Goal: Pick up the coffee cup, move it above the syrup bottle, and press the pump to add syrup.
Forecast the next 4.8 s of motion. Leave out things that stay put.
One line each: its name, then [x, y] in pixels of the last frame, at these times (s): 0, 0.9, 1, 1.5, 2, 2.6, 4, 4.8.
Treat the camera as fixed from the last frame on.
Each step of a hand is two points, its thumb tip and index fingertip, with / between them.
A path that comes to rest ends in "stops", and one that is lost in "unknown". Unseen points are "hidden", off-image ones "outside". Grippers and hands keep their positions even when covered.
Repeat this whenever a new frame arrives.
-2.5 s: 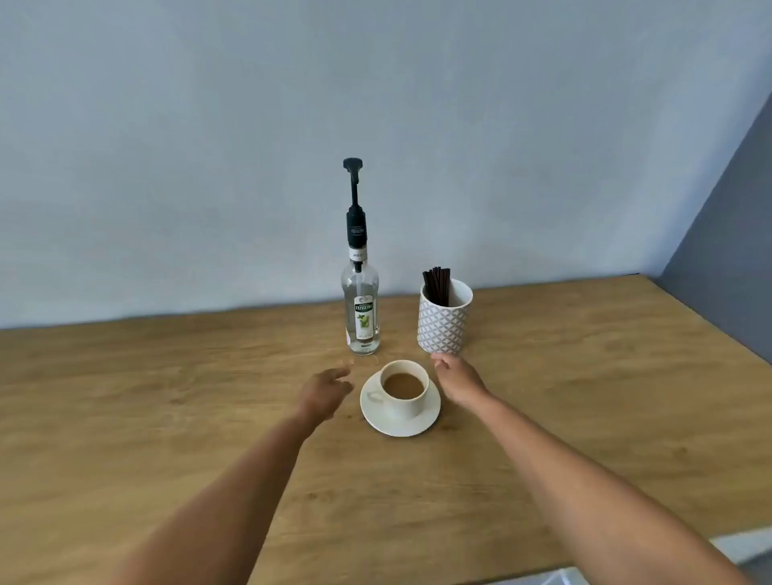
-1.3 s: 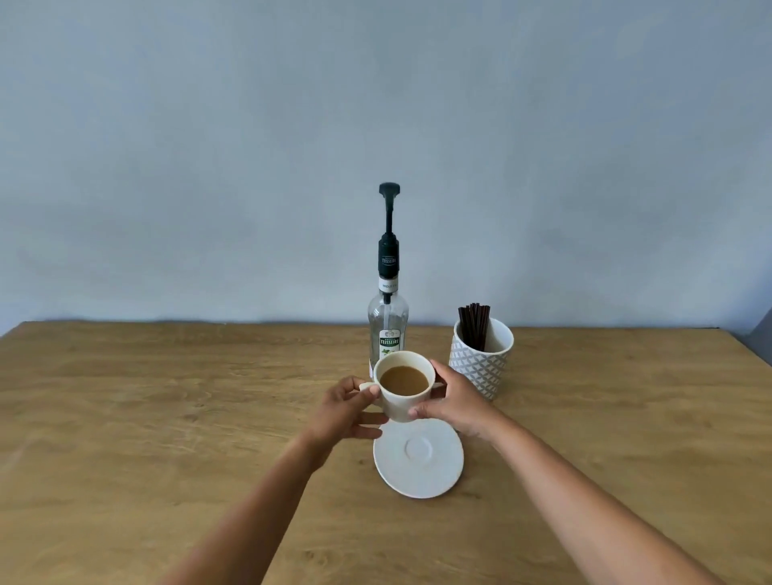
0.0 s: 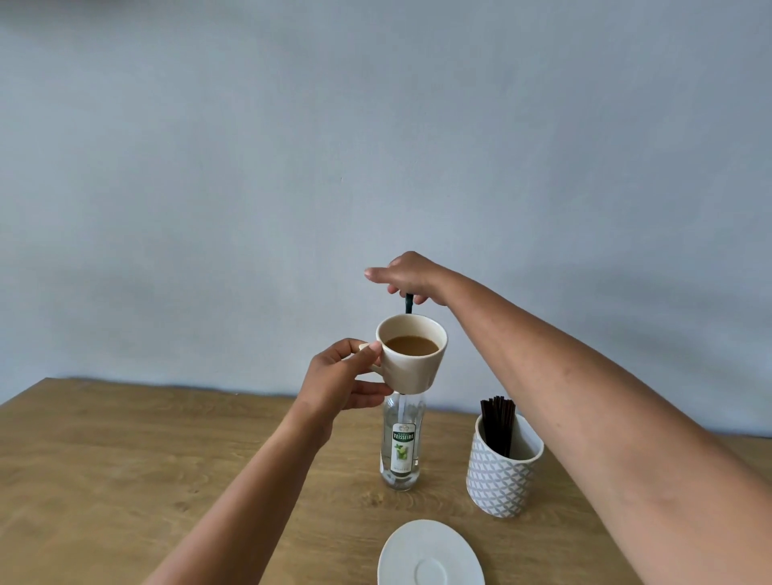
right hand: [365, 271]/[384, 286] [373, 279]/[384, 289] [382, 283]/[386, 291] [384, 290]/[386, 301] [395, 284]/[387, 296] [376, 279]/[384, 296] [381, 283]/[388, 300] [383, 281]/[386, 297]

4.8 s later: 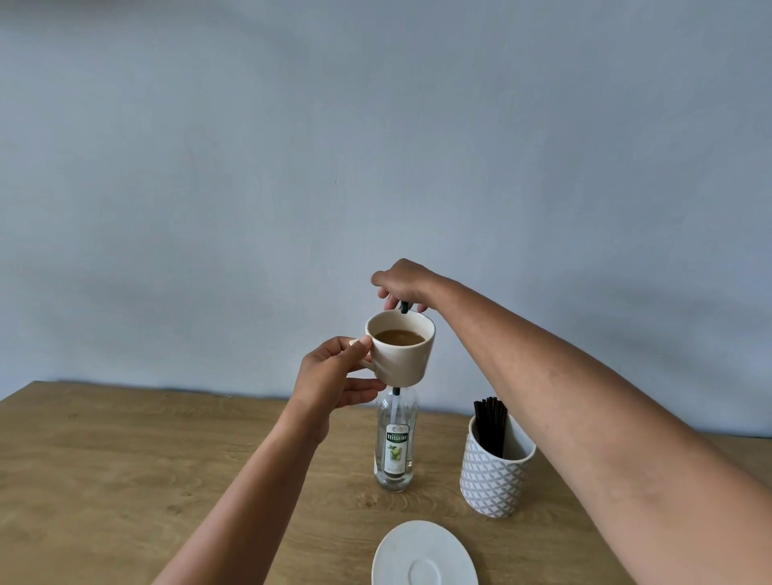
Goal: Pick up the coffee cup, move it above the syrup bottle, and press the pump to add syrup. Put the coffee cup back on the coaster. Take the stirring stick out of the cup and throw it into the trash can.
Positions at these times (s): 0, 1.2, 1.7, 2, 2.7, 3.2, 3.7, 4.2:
white coffee cup: [399, 347] [426, 436] [430, 520] [429, 546] [429, 557] stops
left hand: [370, 338]/[369, 355] [398, 433]/[394, 446] [401, 520]/[397, 534] [396, 541]/[395, 558] [393, 555]/[391, 566] [395, 563]/[390, 562] [396, 562]/[389, 559] [394, 557]/[388, 555]
right hand: [378, 283]/[380, 299] [458, 453]/[438, 414] [436, 568]/[440, 496] outside/[442, 519] outside/[443, 528] [491, 473]/[480, 467] [515, 412]/[520, 409] [500, 408]/[506, 409]

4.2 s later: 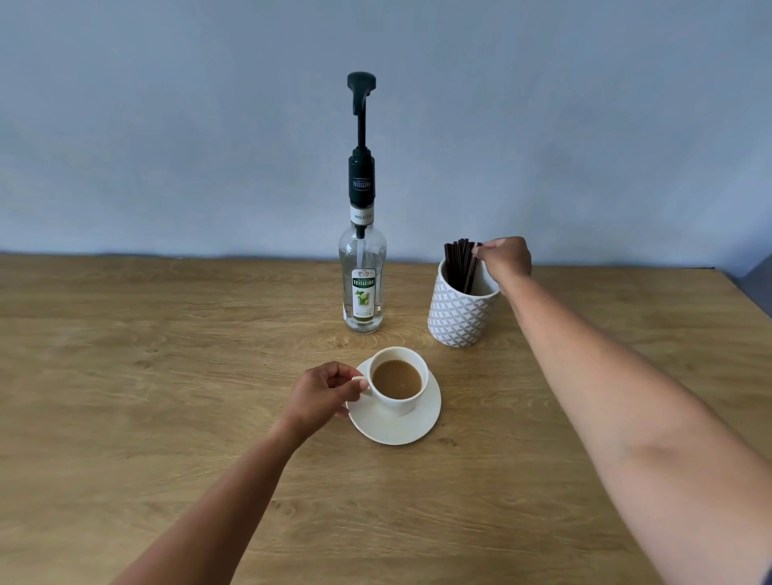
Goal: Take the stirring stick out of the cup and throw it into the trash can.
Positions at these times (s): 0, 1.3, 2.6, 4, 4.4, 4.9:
dark stirring stick: [472, 268] [456, 309] [406, 372] [413, 382] [425, 374] [424, 375]
right hand: [472, 249]/[477, 251] [499, 265]/[491, 264] [406, 371]/[400, 366] [414, 381]/[406, 379] [425, 373]/[419, 370] [424, 376]/[419, 373]

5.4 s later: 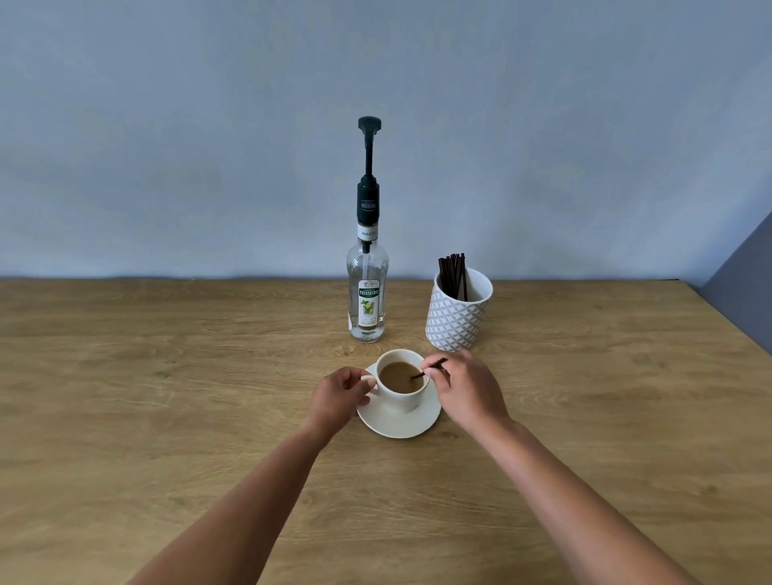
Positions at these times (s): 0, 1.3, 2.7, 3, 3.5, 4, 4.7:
dark stirring stick: [427, 369] [427, 364] [405, 373] [424, 363] [420, 363] [414, 368] [419, 370]
right hand: [427, 370]/[421, 367] [429, 362]/[423, 361] [406, 371]/[400, 368] [425, 362]/[419, 361] [422, 360]/[415, 358] [413, 368]/[406, 366] [420, 365]/[413, 366]

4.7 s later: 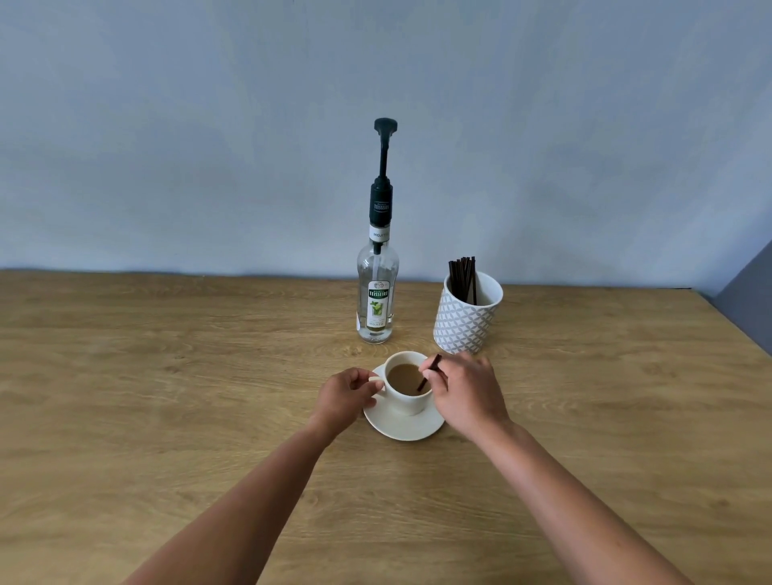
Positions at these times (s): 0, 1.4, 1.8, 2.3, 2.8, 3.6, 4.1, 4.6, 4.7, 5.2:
left hand: [379, 382]/[378, 383] [379, 383]/[378, 383] [379, 383]/[377, 384] [378, 384]/[377, 384] [379, 383]/[377, 383] [380, 383]/[378, 383] [371, 383]/[369, 375] [362, 432]/[352, 401] stops
right hand: [429, 368]/[422, 369] [419, 372]/[409, 371] [422, 374]/[412, 371] [419, 376]/[409, 376] [420, 376]/[411, 375] [431, 378]/[421, 376] [427, 381]/[419, 378] [428, 381]/[419, 379] [425, 382]/[415, 380] [445, 384]/[433, 377]

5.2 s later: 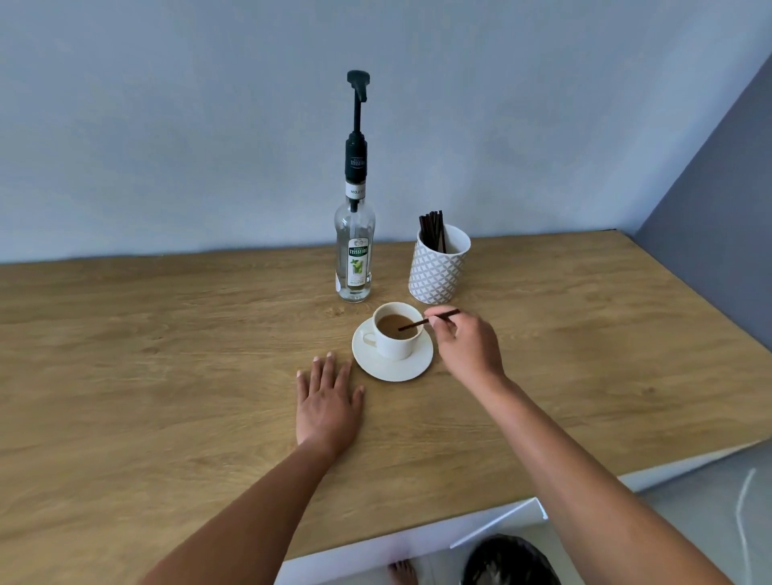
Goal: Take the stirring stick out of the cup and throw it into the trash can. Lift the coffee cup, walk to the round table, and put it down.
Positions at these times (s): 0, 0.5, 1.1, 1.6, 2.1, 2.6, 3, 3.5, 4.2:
dark stirring stick: [428, 320] [441, 331] [564, 403] outside outside hidden hidden hidden hidden
left hand: [359, 384]/[345, 357] [363, 395]/[347, 365] [453, 437]/[441, 406] [527, 447]/[507, 413] [529, 448]/[508, 413] [525, 454]/[509, 419] [453, 425]/[459, 413] [348, 367]/[340, 351] [365, 343]/[361, 337]
right hand: [436, 321]/[424, 317] [447, 331]/[437, 326] [588, 405]/[583, 400] outside outside [651, 545]/[639, 532] [540, 421]/[526, 412] [451, 346]/[440, 341] [412, 351]/[409, 319]

